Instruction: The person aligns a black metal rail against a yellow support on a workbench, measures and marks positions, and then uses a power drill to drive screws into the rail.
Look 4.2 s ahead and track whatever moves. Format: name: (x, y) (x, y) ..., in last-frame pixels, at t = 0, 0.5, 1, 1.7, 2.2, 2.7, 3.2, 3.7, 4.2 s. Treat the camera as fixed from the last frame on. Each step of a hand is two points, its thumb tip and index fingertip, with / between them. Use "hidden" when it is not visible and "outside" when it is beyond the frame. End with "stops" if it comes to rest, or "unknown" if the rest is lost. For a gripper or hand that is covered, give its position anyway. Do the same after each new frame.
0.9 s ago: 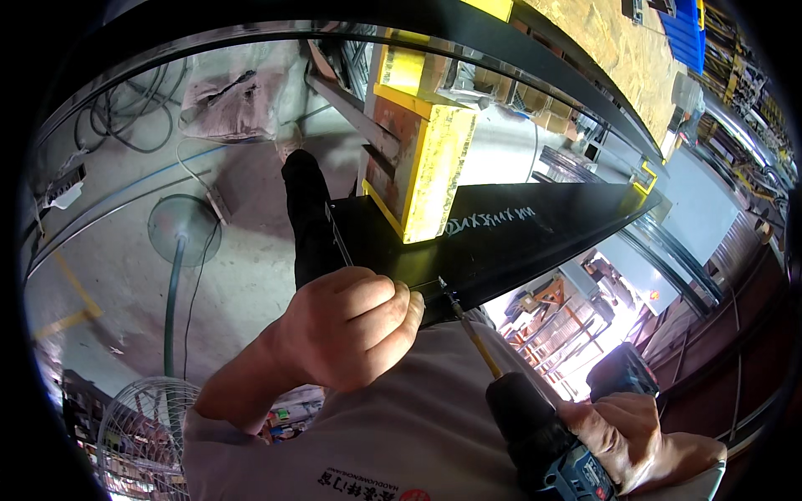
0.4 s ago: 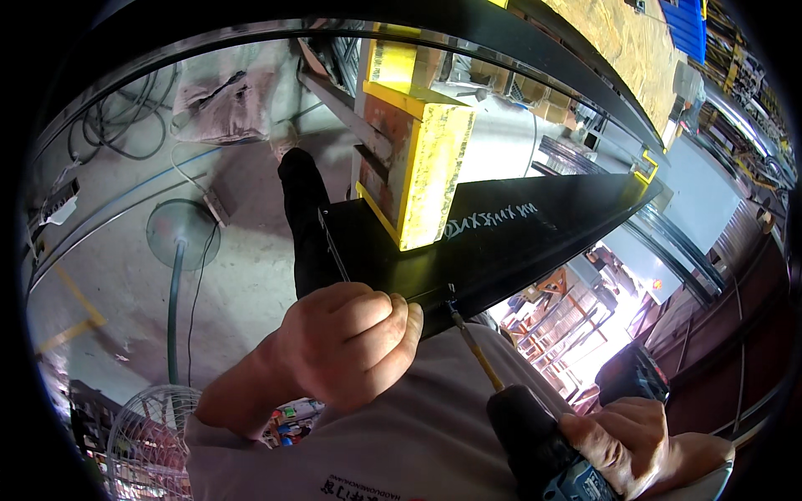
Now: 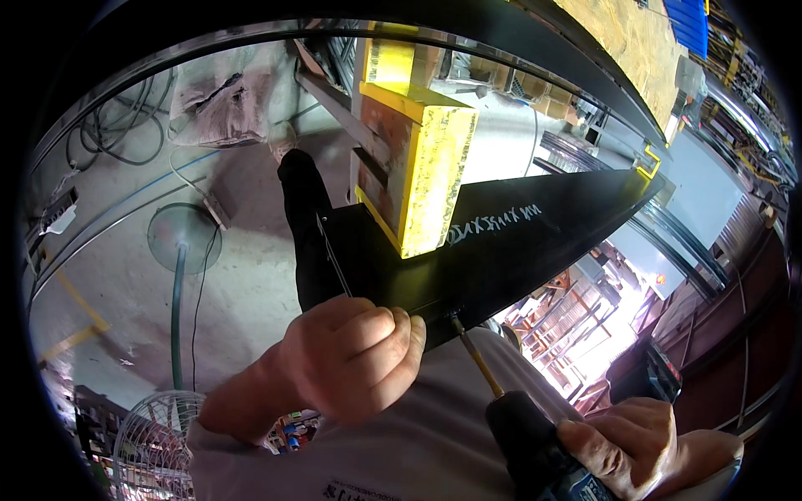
blue cordless drill: (551, 466) (566, 477) (677, 469) (645, 316) (693, 270) (703, 183) (687, 134) (700, 155) (700, 155)
wide black metal rail: (501, 244) (555, 274) (608, 229) (603, 167) (628, 185) (628, 176) (585, 175) (613, 160) (667, 197)
black drill battery pack: (645, 373) (674, 421) (624, 340) (602, 311) (663, 259) (682, 164) (665, 120) (679, 138) (679, 138)
left hand: (407, 318)/(402, 341) (384, 327)/(402, 304) (373, 292)/(368, 289) (543, 199)/(546, 191) (597, 198)/(600, 188) (618, 198)/(623, 189) (578, 190)/(581, 191) (570, 150)/(574, 137) (691, 247)/(691, 230)
right hand: (583, 461)/(574, 429) (559, 462)/(570, 393) (628, 401)/(658, 377) (600, 296)/(607, 288) (666, 253)/(666, 243) (689, 162)/(693, 160) (671, 118)/(676, 115) (639, 178)/(640, 172) (668, 210)/(672, 206)

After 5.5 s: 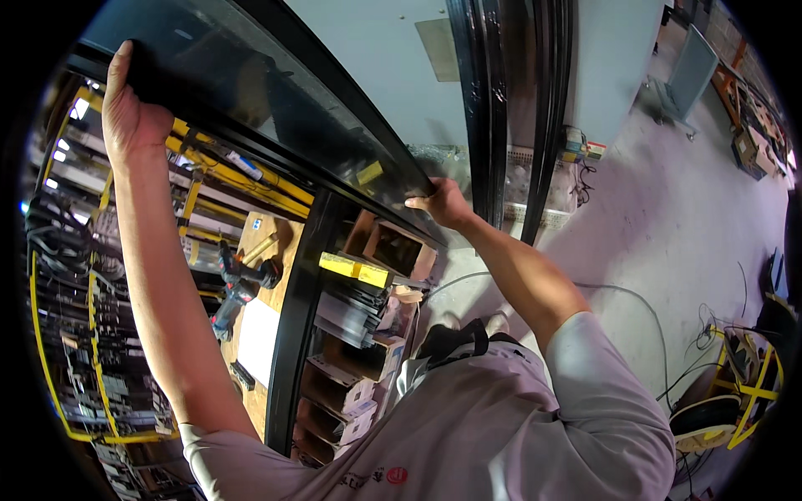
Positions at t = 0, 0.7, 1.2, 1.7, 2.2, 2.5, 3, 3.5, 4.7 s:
blue cordless drill: (236, 267) (236, 267) (236, 267) (236, 267) (236, 267) (241, 257) (206, 320) (190, 321) (231, 346)
wide black metal rail: (294, 113) outside outside (381, 79) stops
black drill battery pack: (267, 273) (267, 273) (267, 273) (267, 273) (267, 273) (270, 271) (255, 340) (270, 330) (324, 332)
left hand: (120, 50)/(134, 39) outside outside (393, 60)/(397, 70) (339, 352)/(347, 358) (297, 329)/(302, 331) (248, 316)/(246, 302) (242, 320)/(233, 302) (259, 353)/(257, 352)
right hand: (406, 206)/(410, 194) (435, 140)/(446, 132) (475, 173)/(483, 169) (490, 223)/(490, 228) (349, 280)/(345, 274) (271, 270)/(271, 255) (253, 308)/(251, 295) (261, 301)/(273, 306) (331, 322)/(334, 318)

